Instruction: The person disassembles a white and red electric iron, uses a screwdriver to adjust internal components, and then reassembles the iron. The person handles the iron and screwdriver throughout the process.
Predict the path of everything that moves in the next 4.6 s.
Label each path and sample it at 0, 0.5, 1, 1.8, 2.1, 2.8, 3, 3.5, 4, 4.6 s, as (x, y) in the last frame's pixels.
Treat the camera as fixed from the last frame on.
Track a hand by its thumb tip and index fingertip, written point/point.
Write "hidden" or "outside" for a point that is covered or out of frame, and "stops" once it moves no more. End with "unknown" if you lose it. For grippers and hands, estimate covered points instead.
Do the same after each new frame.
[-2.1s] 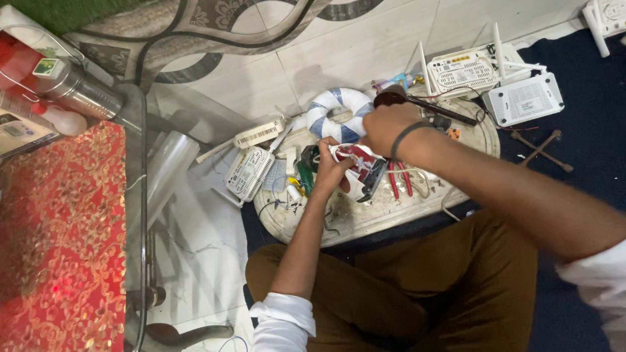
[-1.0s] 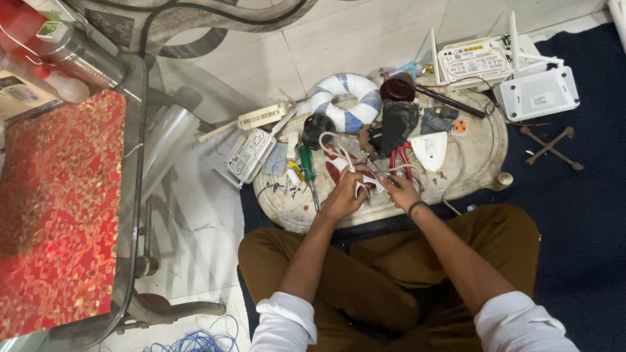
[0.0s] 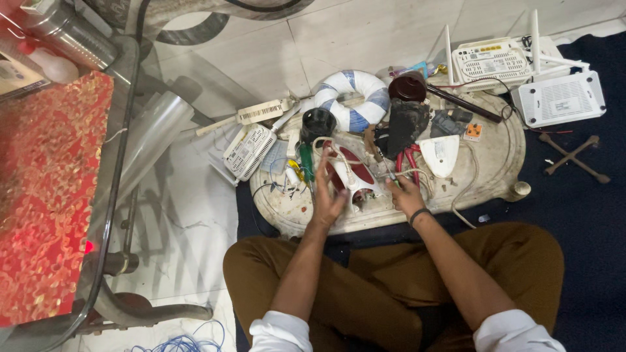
light green handled screwdriver: (387, 171) (384, 175) (385, 171) (394, 162) (389, 168) (388, 173) (388, 175) (391, 179) (392, 179) (395, 183)
left hand: (346, 188)/(322, 156) (330, 172)/(322, 174) (336, 180)/(342, 182) (345, 178)/(341, 181) (346, 181)/(329, 176) (351, 182)/(345, 176) (356, 181)/(336, 171) (358, 189)/(351, 166) (371, 191)/(362, 171) (368, 192)/(355, 162)
right hand: (386, 180)/(388, 184) (385, 182)/(387, 173) (389, 180)/(386, 172) (396, 175)/(396, 165) (390, 179)/(393, 165) (387, 183)/(387, 173) (387, 184)/(388, 171) (387, 181)/(390, 169) (389, 182)/(391, 169) (396, 190)/(397, 175)

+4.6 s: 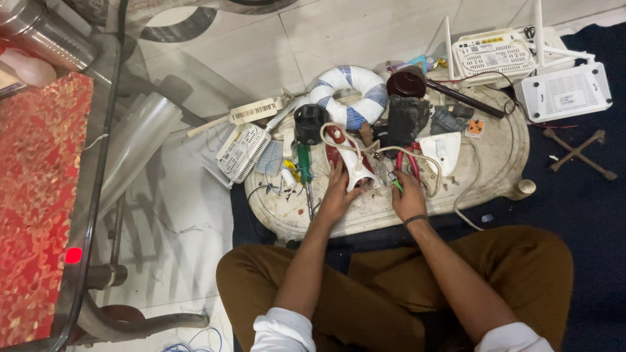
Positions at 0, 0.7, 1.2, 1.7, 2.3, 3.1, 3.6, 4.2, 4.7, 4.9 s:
white iron rear cover: (441, 152) (441, 152) (441, 152) (446, 143) (431, 139) (382, 167) (371, 191) (371, 194) (372, 198) (371, 188)
light green handled screwdriver: (393, 180) (387, 191) (391, 194) (401, 177) stops
left hand: (366, 191)/(352, 160) (362, 199)/(350, 166) (362, 199)/(349, 167) (362, 199)/(346, 163) (368, 191)/(342, 158) (372, 212)/(354, 173) (358, 195)/(355, 191) (353, 209)/(344, 170) (353, 216)/(345, 165) (366, 218)/(345, 168)
right hand: (394, 187)/(396, 172) (385, 190)/(389, 178) (387, 185)/(391, 169) (419, 149)/(421, 137) (417, 153)/(428, 129) (397, 178)/(384, 163) (374, 199)/(376, 184) (381, 197)/(376, 194) (383, 198)/(384, 195) (383, 195)/(382, 188)

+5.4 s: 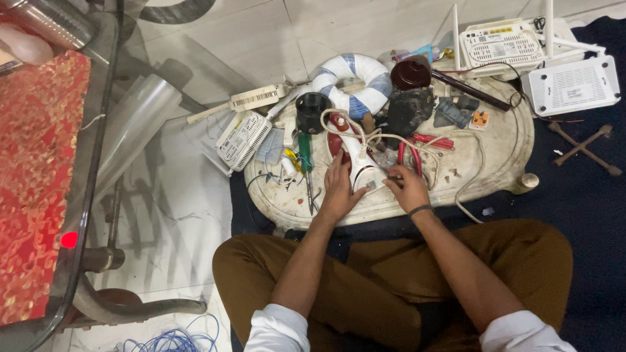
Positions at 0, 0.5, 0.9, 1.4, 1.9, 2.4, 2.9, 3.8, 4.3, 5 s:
white iron rear cover: (369, 179) (366, 178) (361, 176) (359, 180) (361, 175) (363, 172) (371, 164) (360, 153) (353, 165) (341, 149)
left hand: (368, 191)/(350, 160) (366, 186)/(352, 160) (362, 187)/(348, 165) (353, 182)/(345, 162) (353, 169)/(339, 149) (351, 164)/(345, 154) (342, 163)/(344, 153) (359, 186)/(331, 146) (355, 195)/(336, 161) (350, 180)/(326, 138)
right hand: (385, 182)/(391, 169) (378, 183)/(379, 160) (370, 186)/(373, 160) (368, 188)/(371, 157) (370, 183)/(374, 154) (371, 181)/(381, 151) (384, 170)/(383, 151) (370, 160)/(372, 166) (360, 172)/(362, 159) (354, 149)/(354, 118)

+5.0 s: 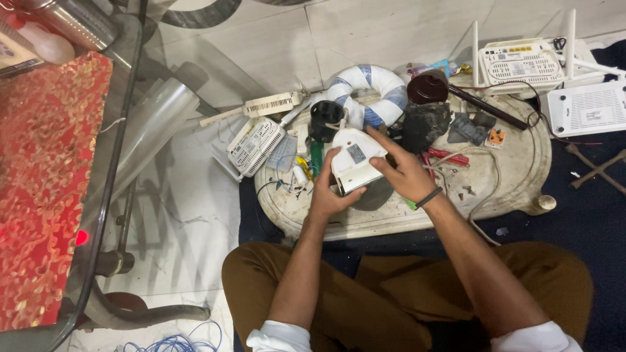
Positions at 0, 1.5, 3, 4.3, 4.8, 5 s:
white and red electric iron: (358, 169) (368, 171) (370, 172) (371, 175) stops
white iron rear cover: (356, 160) (366, 162) (371, 171) (373, 185) (379, 188) (379, 187)
left hand: (363, 191)/(340, 148) (368, 192)/(346, 158) (382, 201)/(356, 171) (366, 191)/(368, 165) (374, 193)/(373, 162) (373, 192)/(373, 167)
right hand: (370, 161)/(370, 130) (380, 195)/(373, 155) (387, 202)/(379, 167) (392, 208)/(383, 191) stops

